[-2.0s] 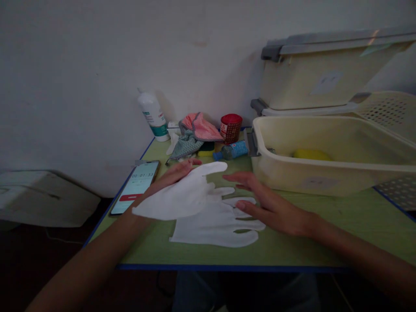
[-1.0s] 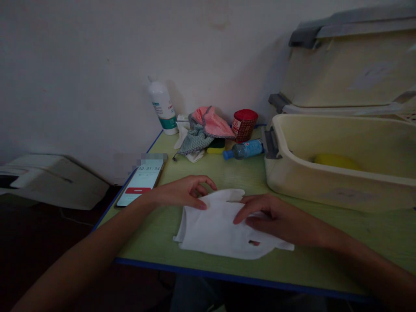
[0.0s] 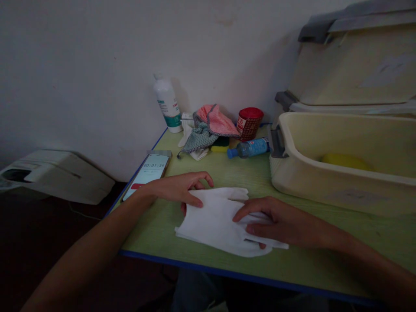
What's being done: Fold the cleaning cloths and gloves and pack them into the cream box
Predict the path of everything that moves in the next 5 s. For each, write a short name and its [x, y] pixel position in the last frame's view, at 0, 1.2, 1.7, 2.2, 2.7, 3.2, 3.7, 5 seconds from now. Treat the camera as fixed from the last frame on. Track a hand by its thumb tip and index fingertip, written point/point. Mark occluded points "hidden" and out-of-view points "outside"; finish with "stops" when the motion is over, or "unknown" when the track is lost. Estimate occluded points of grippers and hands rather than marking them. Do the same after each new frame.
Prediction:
white fabric glove: [220, 218] [218, 218] [219, 219] [231, 217] [231, 217] [234, 217] [233, 217] [229, 214]
left hand: [206, 208]/[212, 189] [192, 254]/[191, 248] [195, 254]/[194, 247] [227, 215]/[228, 217] [229, 227]/[234, 193] [228, 229]/[237, 198] [228, 229]/[237, 194] [224, 224]/[233, 192]
right hand: [245, 226]/[233, 224] [231, 217]/[219, 184] [227, 221]/[211, 205] [249, 186]/[246, 191] [241, 190]/[243, 194] [243, 186]/[243, 190] [248, 184]/[243, 189] [259, 199]/[255, 205]

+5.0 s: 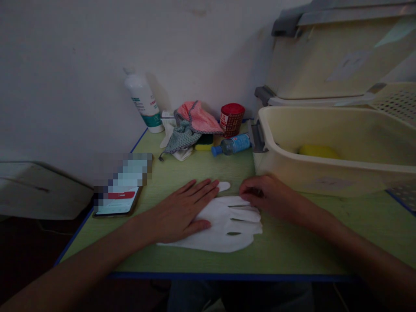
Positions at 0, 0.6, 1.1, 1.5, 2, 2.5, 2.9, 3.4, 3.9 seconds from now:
right hand: [244, 194]/[241, 201] [251, 190]/[250, 196] [249, 194]/[247, 199] [249, 194]/[249, 202] [250, 191]/[246, 197] [245, 189]/[245, 195] [246, 204]/[247, 207] [246, 198]/[247, 207] [253, 192]/[244, 196]

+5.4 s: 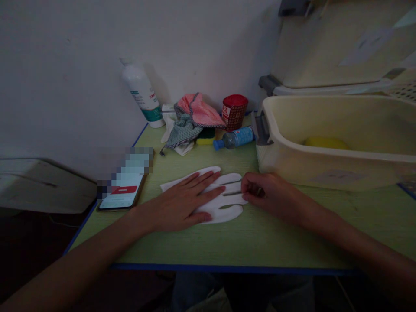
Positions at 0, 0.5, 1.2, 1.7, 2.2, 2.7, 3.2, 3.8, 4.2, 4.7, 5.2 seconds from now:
white fabric glove: [211, 201] [210, 201] [211, 200] [211, 197] [211, 198] [211, 197] [211, 197] [212, 197] [213, 197] [213, 195] [215, 193]
right hand: [247, 194]/[245, 197] [243, 193]/[244, 192] [252, 190]/[250, 198] [240, 194]/[235, 200] [240, 203]/[241, 206] [245, 199]/[244, 207] [240, 197]/[238, 203] [252, 199]/[248, 203] [247, 196]/[245, 204] [236, 195]/[229, 197] [232, 185]/[220, 181]

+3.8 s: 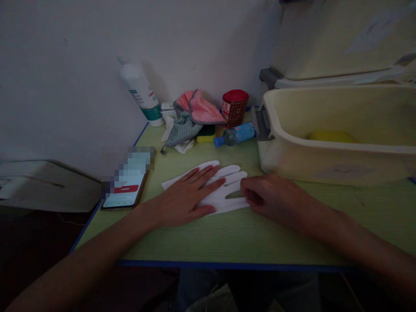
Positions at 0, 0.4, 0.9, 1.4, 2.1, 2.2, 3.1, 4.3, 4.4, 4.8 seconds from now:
left hand: [216, 210]/[225, 180] [217, 209]/[225, 178] [216, 206]/[225, 174] [222, 201]/[220, 170] [218, 202]/[221, 172] [215, 204]/[218, 173] unknown
right hand: [254, 196]/[250, 200] [250, 193]/[247, 202] [238, 192]/[231, 195] [233, 183]/[221, 179] [211, 213]/[211, 171] [211, 213]/[212, 171] [217, 209]/[223, 171] [224, 198]/[222, 167] [227, 190]/[214, 168] [220, 194]/[209, 175]

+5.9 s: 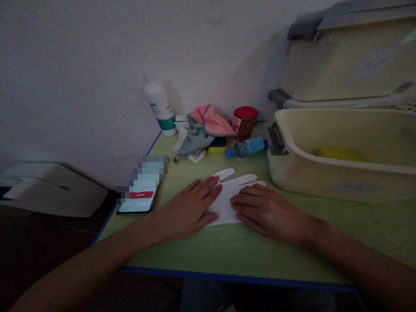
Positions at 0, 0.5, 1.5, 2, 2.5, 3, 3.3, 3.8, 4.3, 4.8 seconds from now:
white fabric glove: [223, 200] [226, 214] [241, 217] [246, 213] [234, 194] [227, 185] stops
left hand: [215, 214]/[222, 188] [220, 227]/[219, 201] [232, 211]/[240, 197] [240, 230]/[245, 193] [230, 202]/[230, 174] [242, 219]/[250, 204] [248, 232]/[251, 211] [241, 218]/[247, 215] [242, 222]/[246, 221] [239, 211]/[244, 212]
right hand: [236, 211]/[231, 210] [240, 200]/[236, 201] [266, 267]/[243, 265] [268, 287]/[235, 275] [258, 233]/[237, 222] [267, 198]/[251, 199] [265, 197]/[251, 200] [262, 211]/[254, 208] [257, 208]/[254, 209] [259, 209]/[250, 206]

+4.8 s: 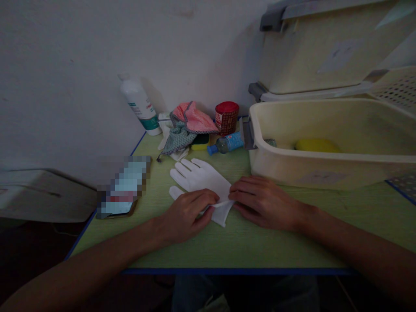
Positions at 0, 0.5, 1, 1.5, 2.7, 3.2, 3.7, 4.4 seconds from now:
white fabric glove: [205, 184] [205, 184] [206, 185] [209, 192] [209, 189] stops
left hand: [214, 206]/[220, 207] [217, 215]/[221, 216] [220, 222]/[224, 218] [200, 194]/[207, 193] [210, 220]/[207, 214] [205, 210]/[209, 208] [202, 195]/[205, 191] [200, 189]/[202, 189]
right hand: [235, 203]/[228, 200] [233, 199]/[235, 201] [237, 200]/[238, 202] [244, 190]/[238, 192] [241, 211]/[236, 216] [242, 211]/[242, 216] [238, 206]/[239, 211] [239, 208]/[238, 214]

